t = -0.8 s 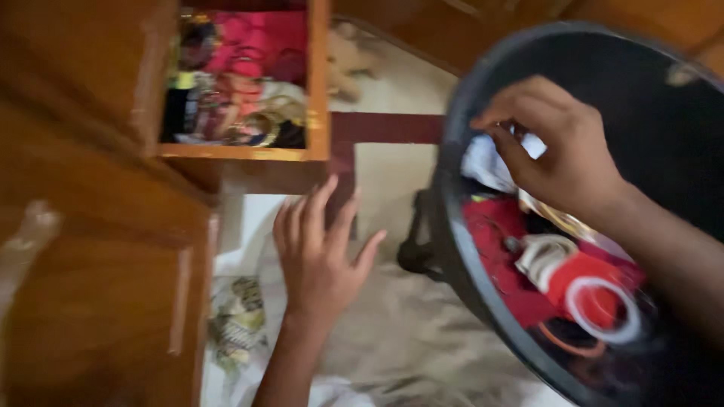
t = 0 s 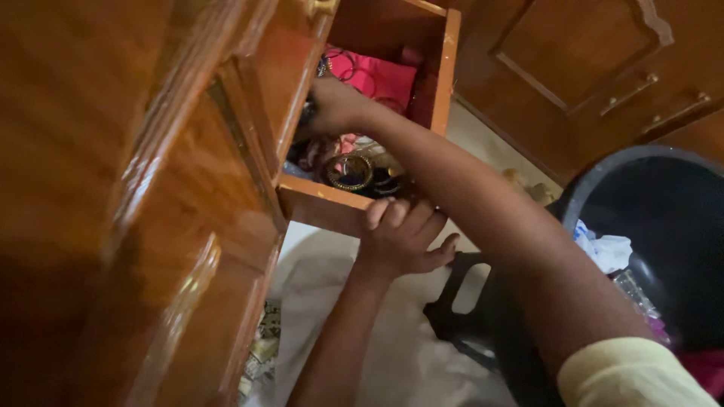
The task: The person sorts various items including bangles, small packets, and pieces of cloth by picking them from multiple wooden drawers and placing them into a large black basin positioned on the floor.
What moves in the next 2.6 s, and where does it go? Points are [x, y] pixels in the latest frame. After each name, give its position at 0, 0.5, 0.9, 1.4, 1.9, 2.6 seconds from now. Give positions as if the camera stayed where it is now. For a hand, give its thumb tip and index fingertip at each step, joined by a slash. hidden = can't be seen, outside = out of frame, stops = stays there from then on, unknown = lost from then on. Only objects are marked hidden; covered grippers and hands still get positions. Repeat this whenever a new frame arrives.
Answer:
black rectangular case with metal ring: [305, 118] [489, 188] outside outside [660, 404] hidden
left hand: [456, 233]/[440, 215] [453, 234]/[441, 207] [426, 203]/[410, 188] [407, 197]/[396, 188] [416, 204]/[411, 195] [417, 212]/[407, 205]
right hand: [301, 138]/[293, 112] [526, 197]/[534, 195] outside outside [685, 344]/[680, 326] [450, 136]/[439, 123]

